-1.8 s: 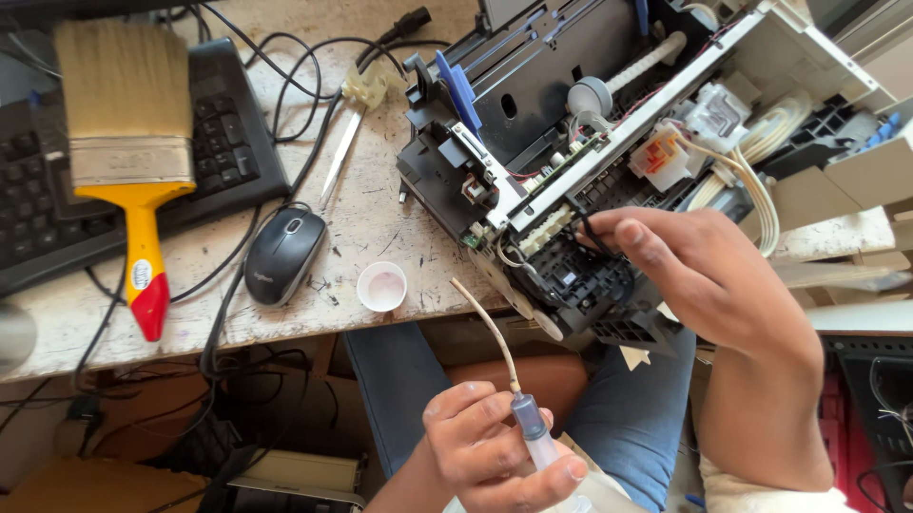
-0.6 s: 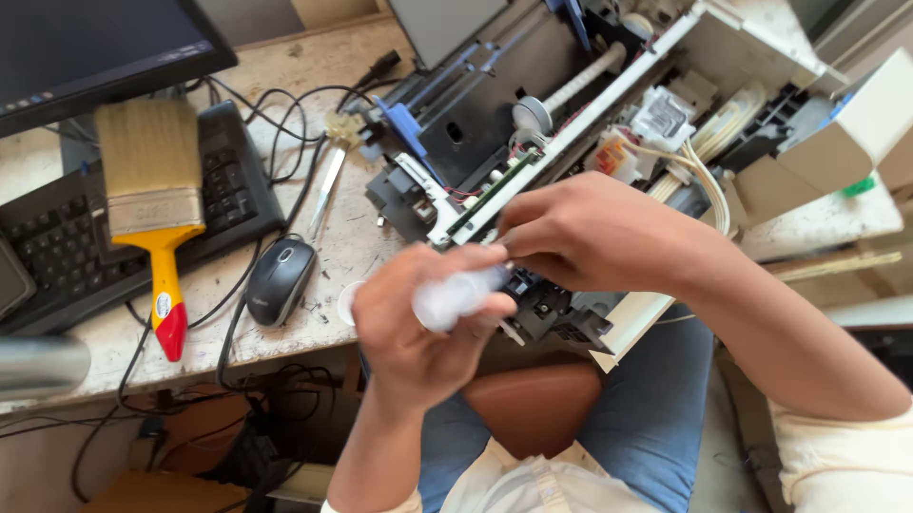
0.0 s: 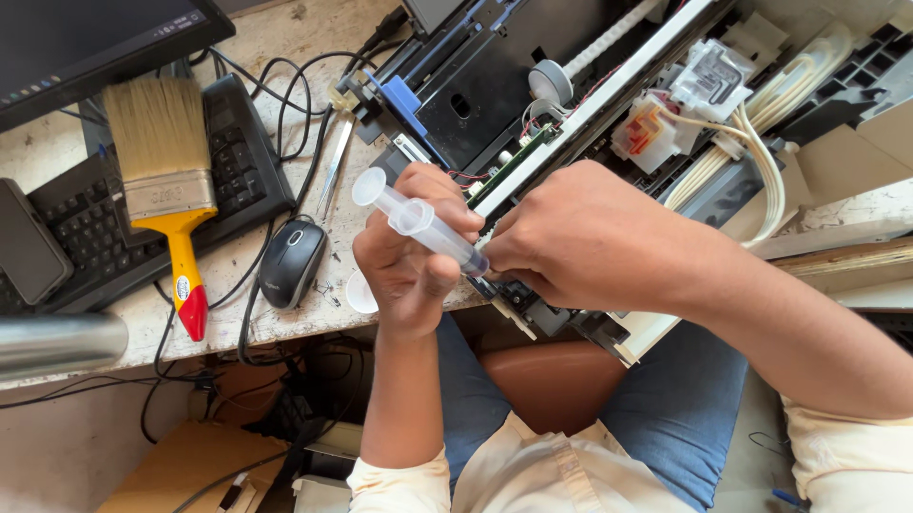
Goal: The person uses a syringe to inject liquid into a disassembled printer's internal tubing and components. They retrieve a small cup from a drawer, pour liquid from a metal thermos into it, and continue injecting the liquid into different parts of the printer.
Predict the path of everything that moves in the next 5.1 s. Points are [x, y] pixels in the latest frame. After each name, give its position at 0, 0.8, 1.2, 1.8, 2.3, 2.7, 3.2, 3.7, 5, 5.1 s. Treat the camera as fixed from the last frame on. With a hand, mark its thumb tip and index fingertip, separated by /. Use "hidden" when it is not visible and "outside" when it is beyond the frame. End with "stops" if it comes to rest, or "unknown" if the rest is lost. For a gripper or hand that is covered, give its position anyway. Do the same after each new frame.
clear plastic syringe with tube: [432, 231] [437, 234] [438, 235] [441, 236] [443, 232] [448, 235] [453, 237] [444, 228] [588, 224] [603, 215]
left hand: [454, 276]/[471, 220] [461, 285]/[482, 232] [463, 285]/[484, 233] [470, 287]/[487, 232] [471, 281]/[488, 232] [474, 283]/[487, 231] [473, 296]/[486, 242] [455, 275]/[474, 227] [539, 282]/[497, 234] [463, 288]/[446, 243]
right hand: [520, 280]/[511, 271] [528, 267]/[523, 269] [529, 268]/[530, 265] [528, 277]/[537, 266] [532, 275]/[529, 265] [526, 276]/[536, 264] [531, 278]/[530, 272] [533, 271]/[531, 264] [601, 218]/[553, 165] [614, 215]/[570, 160]

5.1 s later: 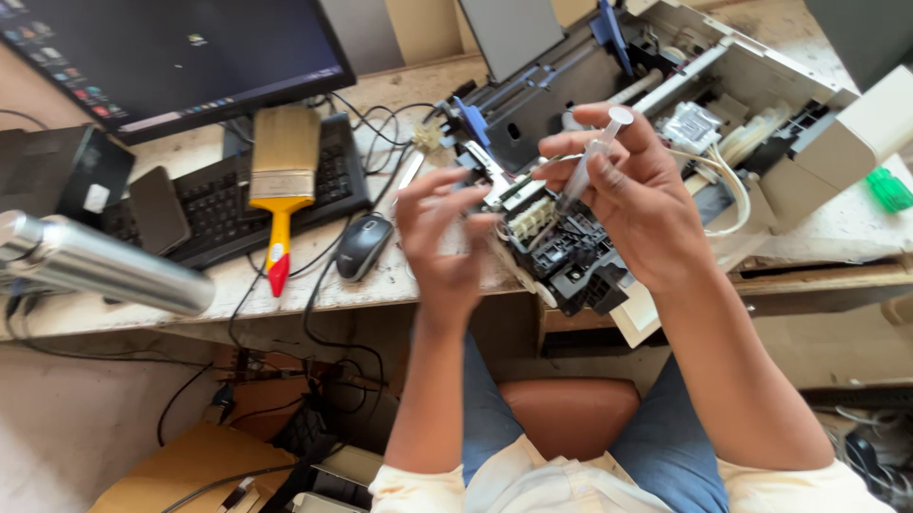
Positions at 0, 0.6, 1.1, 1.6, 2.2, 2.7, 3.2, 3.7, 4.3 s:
clear plastic syringe with tube: [591, 161] hidden hidden hidden [609, 177] [598, 164] [644, 148] [671, 167] [657, 182]
left hand: [495, 217]/[484, 196] [392, 241]/[400, 225] [390, 241]/[408, 231] [390, 243]/[408, 232] [389, 244]/[408, 233] [509, 268]/[493, 248] [565, 221]/[560, 209] [548, 203]/[557, 193] [542, 196]/[564, 190]
right hand: [597, 157]/[571, 127] [628, 155]/[644, 218] [623, 155]/[650, 215] [620, 155]/[649, 213] [618, 149]/[649, 208] [630, 136]/[606, 211] [696, 108]/[653, 182] [735, 161]/[672, 204] [716, 181]/[655, 200]

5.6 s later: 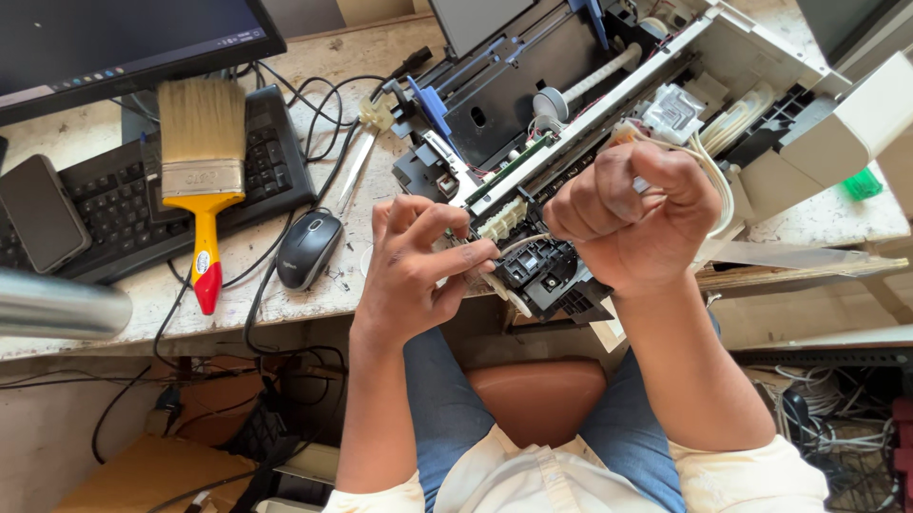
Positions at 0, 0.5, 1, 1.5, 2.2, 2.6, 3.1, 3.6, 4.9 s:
clear plastic syringe with tube: [628, 190] [630, 196] [615, 185] [613, 191] [615, 189] [566, 189] [599, 217] [591, 219] [626, 212]
left hand: [489, 268]/[494, 256] [489, 266]/[491, 255] [491, 266]/[493, 256] [490, 265]/[491, 255] [489, 263]/[489, 252] [507, 276]/[493, 255] [516, 236]/[519, 247] [514, 242]/[509, 243] [542, 264]/[522, 241]
right hand: [649, 150]/[641, 214] [637, 158]/[641, 218] [661, 136]/[607, 168] [630, 155]/[606, 160] [623, 154]/[609, 148] [557, 208]/[530, 184] [553, 239]/[563, 227] [546, 242]/[561, 227] [604, 227]/[599, 193]

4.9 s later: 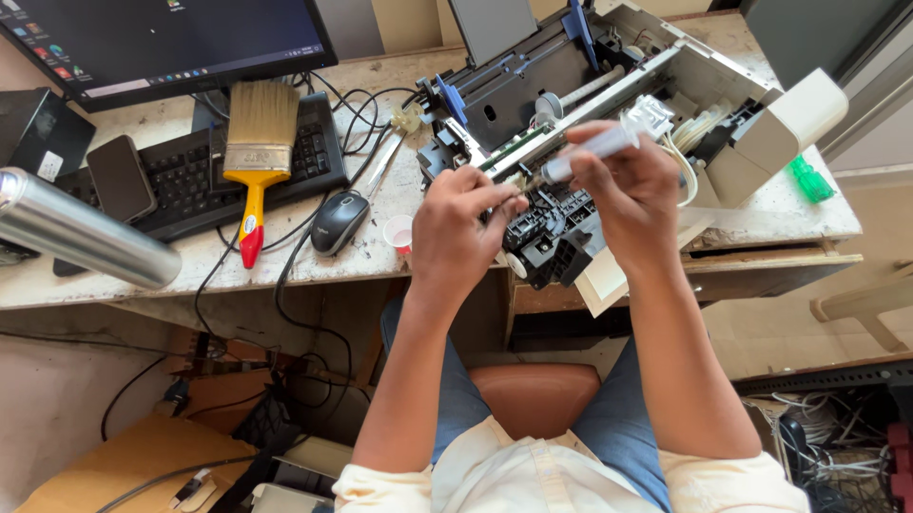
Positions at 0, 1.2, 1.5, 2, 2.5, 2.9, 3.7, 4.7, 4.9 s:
clear plastic syringe with tube: [592, 151] [564, 275] [653, 153] [481, 152] [480, 138] [464, 142] [480, 125] [465, 122] [467, 122]
left hand: [530, 205]/[514, 189] [590, 368]/[605, 373] [501, 260]/[504, 254] [517, 159]/[489, 136] [518, 152]/[491, 126] [504, 155]/[479, 128] [498, 152]/[498, 142] [481, 156]/[485, 137] [484, 155]/[487, 137]
right hand: [575, 161]/[572, 139] [533, 239]/[551, 219] [588, 174]/[614, 137] [491, 199]/[487, 153] [498, 212]/[495, 202] [499, 218]/[498, 210] [507, 227]/[503, 219] [508, 214]/[498, 214] [510, 216]/[504, 218]

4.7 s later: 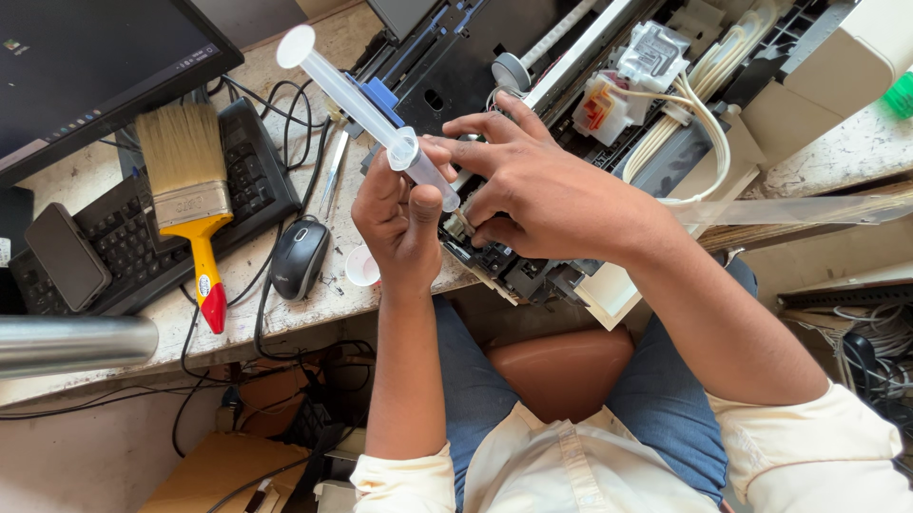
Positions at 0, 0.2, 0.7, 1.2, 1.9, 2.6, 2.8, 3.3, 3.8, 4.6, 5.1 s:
clear plastic syringe with tube: [401, 148] [404, 147] [406, 148] [418, 152] [419, 154] [511, 187] [557, 221] [587, 253] [576, 222] [541, 220] [412, 261]
left hand: [430, 198]/[438, 153] [433, 197]/[440, 153] [435, 196]/[438, 151] [445, 196]/[452, 163] [448, 203]/[456, 164] [530, 214]/[487, 188] [476, 251]/[448, 200] [387, 274]/[405, 218] [388, 276]/[416, 218] [410, 272]/[417, 208] [449, 291]/[417, 214]
right hand: [492, 233]/[479, 238] [495, 234]/[488, 241] [497, 240]/[485, 240] [501, 239]/[499, 246] [505, 236]/[500, 240] [649, 168]/[501, 190] [709, 157]/[556, 239] [634, 220]/[581, 149] [583, 197]/[627, 86] [620, 167]/[566, 65] [417, 318]/[385, 276]

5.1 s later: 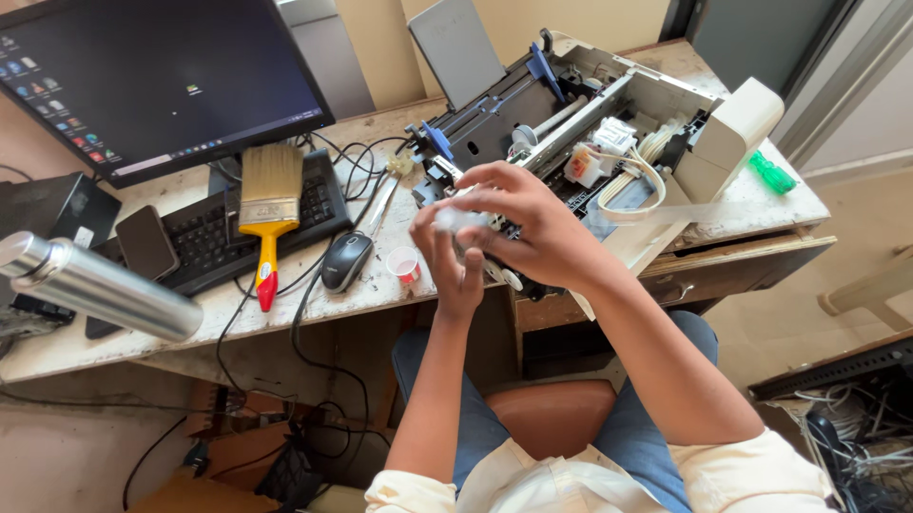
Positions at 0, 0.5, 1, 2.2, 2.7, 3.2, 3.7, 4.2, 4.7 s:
clear plastic syringe with tube: [459, 218] [449, 221] [445, 205] [452, 207] [452, 203] [448, 207] [439, 210] [446, 236] [444, 243]
left hand: [478, 251]/[458, 207] [475, 219]/[484, 207] [467, 218]/[484, 205] [472, 216]/[484, 220] [472, 215]/[484, 220] [467, 216]/[483, 223] [463, 220]/[479, 225] [479, 224]/[475, 231] [477, 224]/[476, 227]
right hand: [465, 237]/[449, 209] [512, 235]/[501, 229] [508, 238]/[504, 241] [512, 239]/[501, 238] [507, 240]/[500, 239] [508, 240]/[500, 239] [504, 240]/[494, 239] [506, 242]/[507, 239] [500, 239]/[492, 237]

